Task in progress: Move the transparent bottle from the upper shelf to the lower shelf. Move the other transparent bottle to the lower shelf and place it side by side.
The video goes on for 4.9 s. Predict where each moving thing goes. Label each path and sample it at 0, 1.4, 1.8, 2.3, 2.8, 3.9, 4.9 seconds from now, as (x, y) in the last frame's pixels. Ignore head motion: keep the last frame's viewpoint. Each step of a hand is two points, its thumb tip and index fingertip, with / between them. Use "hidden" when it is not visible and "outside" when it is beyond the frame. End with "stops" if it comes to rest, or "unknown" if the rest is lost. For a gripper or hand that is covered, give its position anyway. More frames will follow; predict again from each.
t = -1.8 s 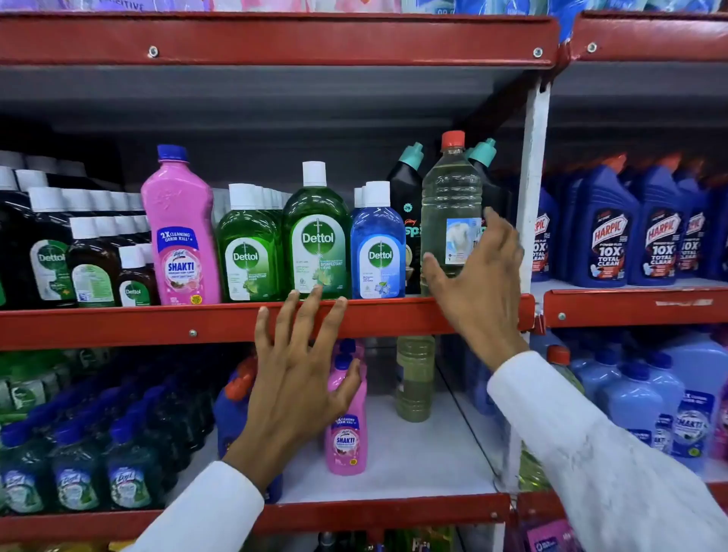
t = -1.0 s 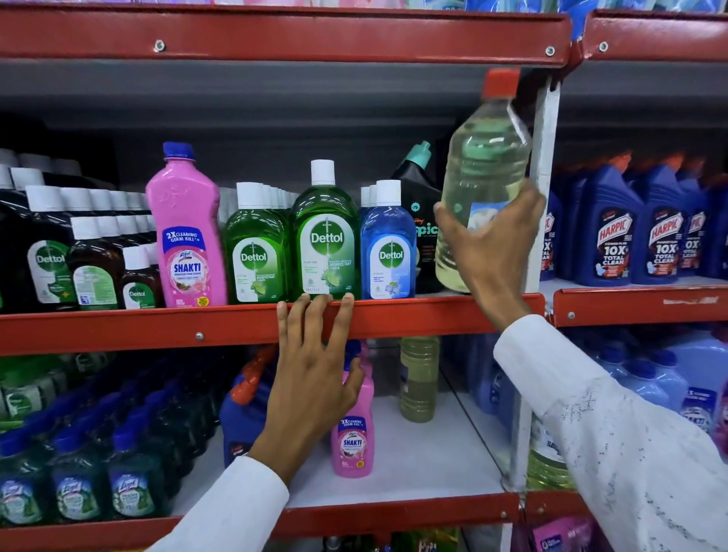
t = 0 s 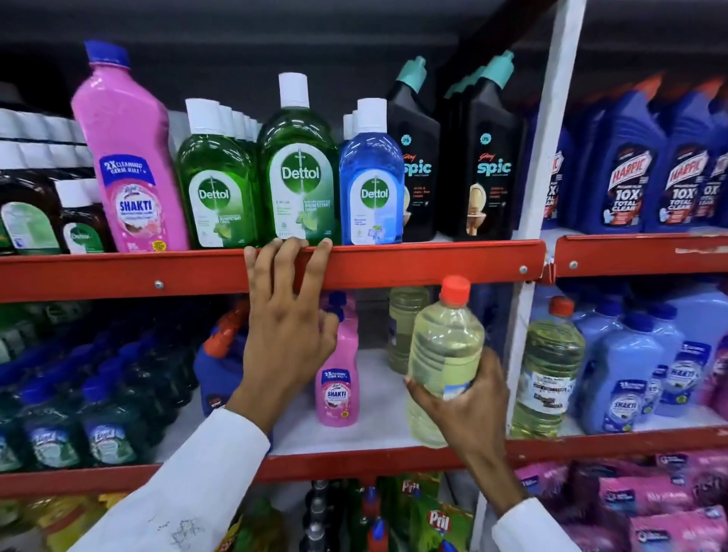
clear bottle of pale liquid with red cap and blue label: (444, 362) (404, 325) stops
clear bottle of yellow liquid with red cap and white label: (548, 370) (548, 370) (548, 370) (560, 369) (606, 366) (427, 369) (433, 368)
left hand: (318, 312)/(320, 242) (446, 318)/(440, 241) (461, 310)/(457, 242) (452, 311)/(456, 243) (445, 306)/(458, 243) (405, 294)/(448, 236) (400, 306)/(441, 249)
right hand: (407, 381)/(454, 350) (459, 369)/(471, 353) (530, 384)/(594, 365) (518, 382)/(552, 367) (547, 388)/(589, 349) (402, 396)/(432, 359) (408, 388)/(455, 349)

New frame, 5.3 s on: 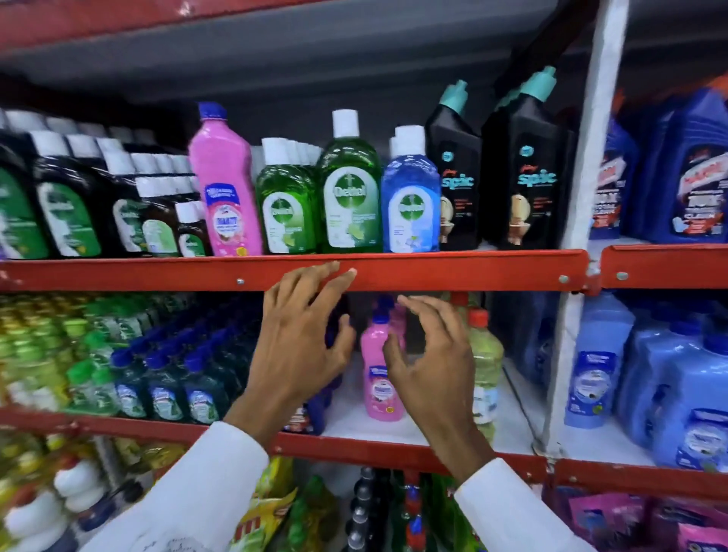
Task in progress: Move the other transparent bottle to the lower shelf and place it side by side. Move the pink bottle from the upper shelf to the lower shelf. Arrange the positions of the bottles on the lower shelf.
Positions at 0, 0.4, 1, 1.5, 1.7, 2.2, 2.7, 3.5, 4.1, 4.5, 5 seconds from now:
pink Shakti bottle with blue cap: (225, 186) (225, 186) (221, 182) (207, 164) (186, 140) (286, 292) (367, 360) (363, 377) (356, 380) (375, 380) (384, 380)
left hand: (345, 321)/(348, 275) (216, 305)/(212, 261) (206, 306)/(205, 260) (206, 306)/(206, 255) (215, 305)/(208, 255) (262, 304)/(275, 256) (284, 307)/(285, 254) (286, 307)/(286, 257) (331, 410)/(335, 369) (368, 427)/(362, 403) (374, 422)/(368, 407)
right hand: (395, 334)/(403, 298) (238, 251)/(260, 211) (183, 174)/(241, 134) (165, 143)/(229, 106) (136, 115)/(212, 73) (262, 274)/(343, 230) (348, 351)/(401, 331) (348, 376)/(395, 353) (409, 422)/(419, 398) (391, 433)/(397, 410) (397, 431)/(400, 414)

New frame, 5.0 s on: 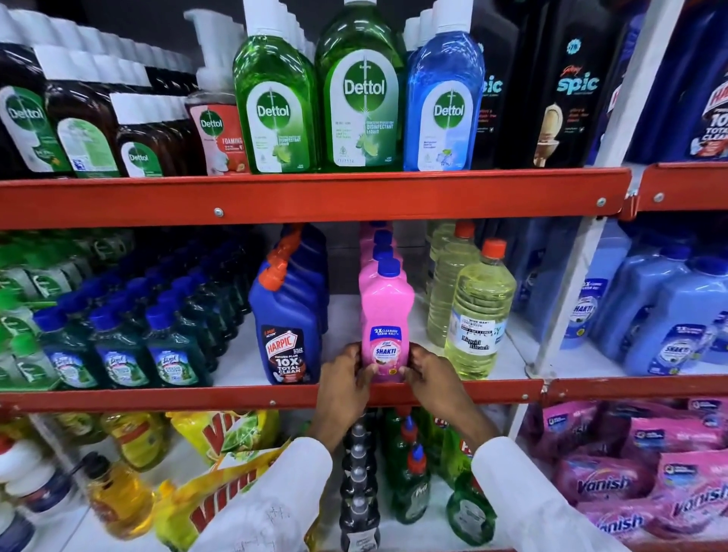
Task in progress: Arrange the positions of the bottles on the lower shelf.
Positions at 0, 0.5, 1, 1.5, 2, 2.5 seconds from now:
left hand: (377, 364)/(369, 350) (369, 366)/(363, 350) (367, 367)/(363, 349) (453, 362)/(448, 336) (432, 301)/(458, 305) (442, 300)/(464, 302)
right hand: (399, 370)/(399, 353) (400, 369)/(399, 353) (401, 372)/(399, 353) (526, 356)/(519, 341) (499, 311)/(473, 309) (493, 316)/(472, 318)

